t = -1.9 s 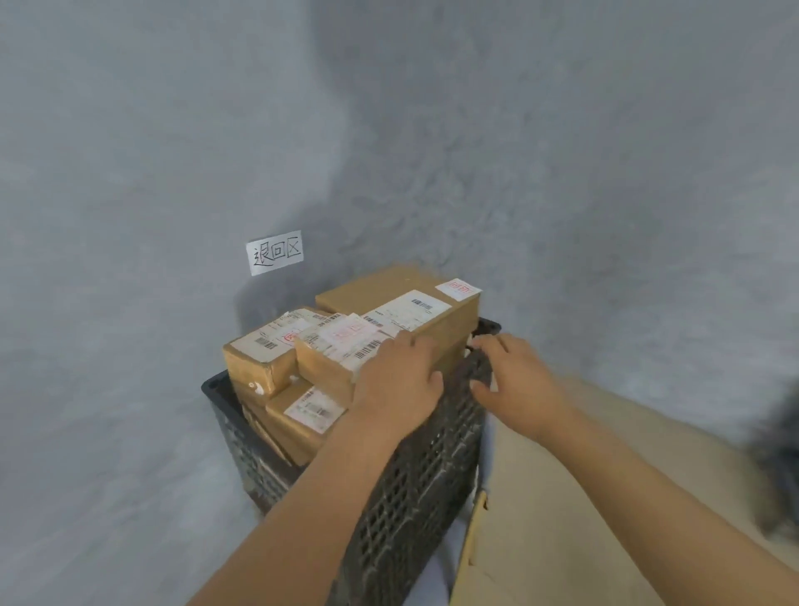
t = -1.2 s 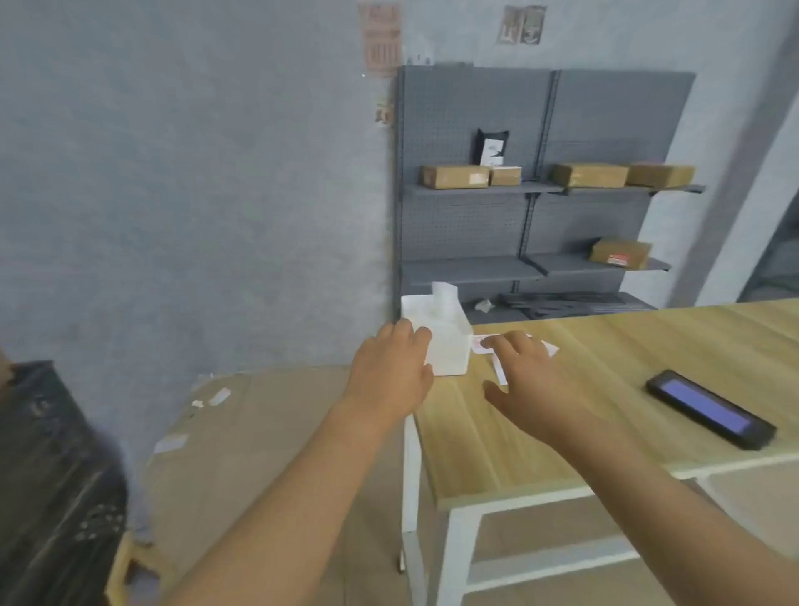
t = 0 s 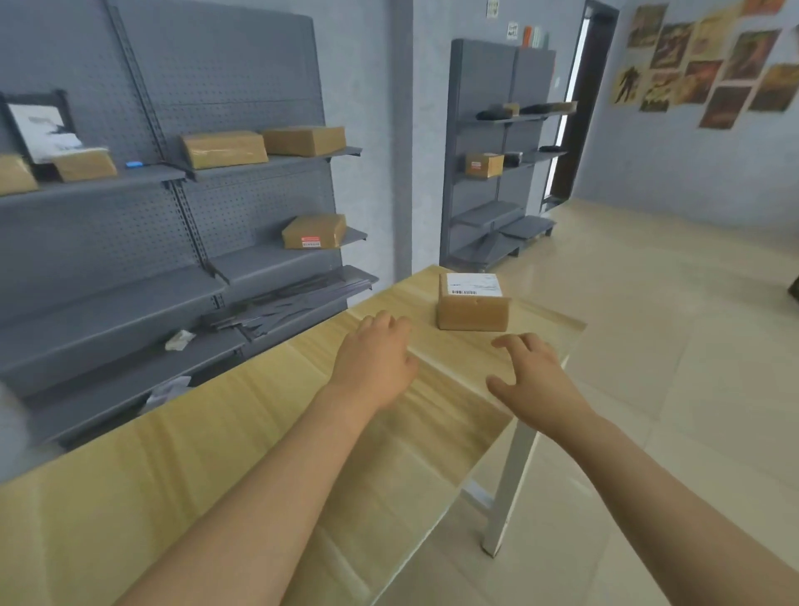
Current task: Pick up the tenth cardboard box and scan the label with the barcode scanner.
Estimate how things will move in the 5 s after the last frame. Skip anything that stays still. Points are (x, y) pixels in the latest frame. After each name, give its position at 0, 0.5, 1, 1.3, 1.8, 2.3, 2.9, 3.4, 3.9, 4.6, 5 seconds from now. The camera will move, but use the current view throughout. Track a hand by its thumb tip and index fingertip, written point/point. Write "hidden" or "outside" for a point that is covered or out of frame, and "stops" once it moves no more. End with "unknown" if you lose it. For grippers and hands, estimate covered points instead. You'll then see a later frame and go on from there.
small cardboard box with white shipping label: (472, 302) (482, 292) (477, 293) (478, 295) (392, 310) (46, 572) outside outside outside outside outside
black handheld barcode scanner: outside outside outside outside outside outside outside outside outside outside (235, 594)
left hand: (412, 349)/(405, 327) (454, 286)/(435, 282) (442, 289)/(440, 296) (443, 289)/(442, 297) (338, 304)/(343, 316) outside outside outside outside outside outside
right hand: (488, 375)/(492, 340) (506, 291)/(513, 283) (499, 288)/(499, 293) (499, 288)/(497, 292) (421, 306)/(415, 300) (114, 526)/(120, 473) outside/(43, 583) outside/(210, 596) outside/(151, 604) outside outside

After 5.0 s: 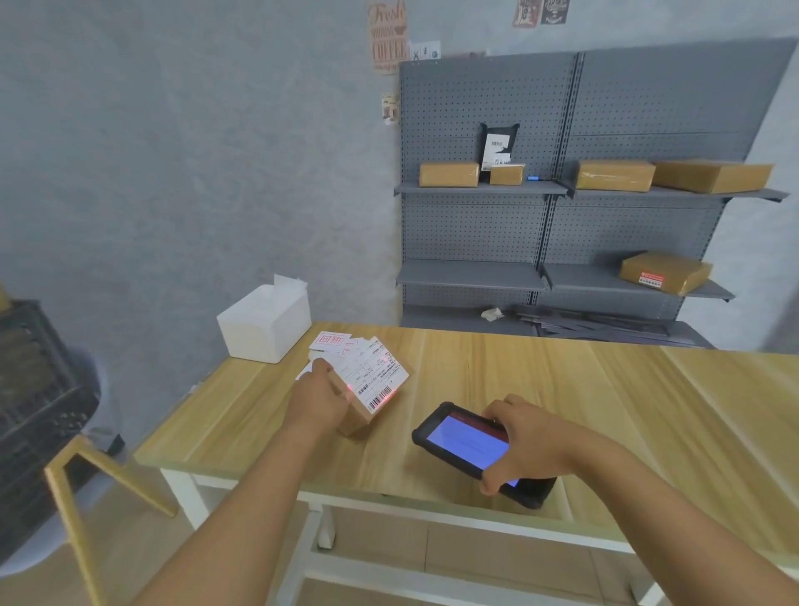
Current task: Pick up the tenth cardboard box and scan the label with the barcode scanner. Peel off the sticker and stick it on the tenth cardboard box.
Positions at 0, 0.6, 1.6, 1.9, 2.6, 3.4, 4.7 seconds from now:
small cardboard box with white shipping label: (367, 386) (372, 385) (379, 412) stops
white sticker with red characters: hidden hidden hidden hidden (328, 340) (338, 318) (358, 301)
left hand: (347, 390)/(329, 367) (356, 397)/(337, 371) (364, 413)/(356, 386) (344, 358)/(335, 366) (320, 332)/(327, 329) (347, 307)/(348, 300) (310, 281)/(313, 289)
right hand: (480, 484)/(482, 429) (488, 484)/(487, 428) (459, 454)/(489, 423) (420, 352)/(431, 347) (362, 324)/(354, 326) (359, 313)/(357, 321) (372, 295)/(374, 298)

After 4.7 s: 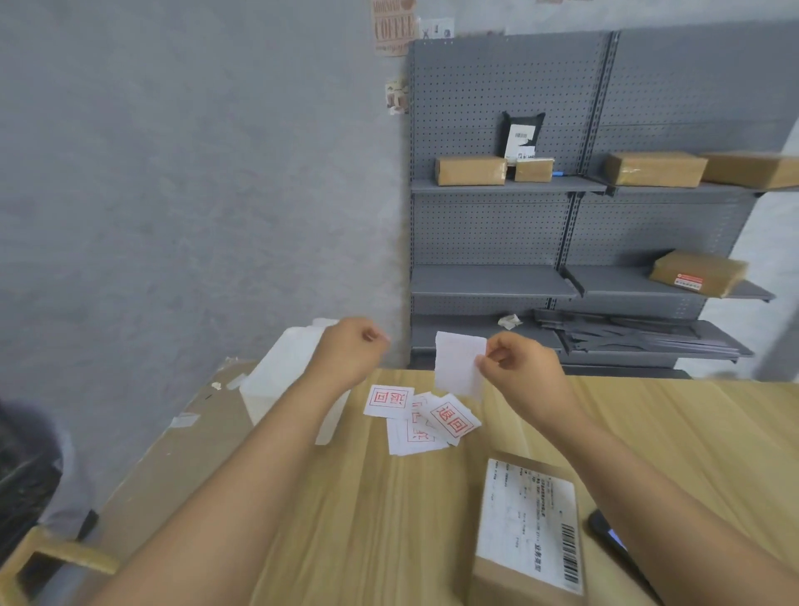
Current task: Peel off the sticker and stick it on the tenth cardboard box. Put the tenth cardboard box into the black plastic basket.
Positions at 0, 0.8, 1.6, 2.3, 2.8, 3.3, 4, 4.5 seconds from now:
small cardboard box with white shipping label: (528, 535) (528, 535) (528, 535) (517, 546) (363, 562) outside outside outside
white sticker with red characters: (458, 364) (514, 410) (513, 471) (517, 475) (361, 483) outside outside outside
left hand: (381, 336)/(383, 345) (494, 407)/(486, 410) (494, 476)/(465, 432) (477, 505)/(470, 508) (312, 543)/(320, 530) outside outside outside
right hand: (480, 355)/(483, 358) (538, 407)/(551, 432) (521, 466)/(543, 431) (557, 490)/(572, 456) (389, 541)/(409, 474) outside outside outside

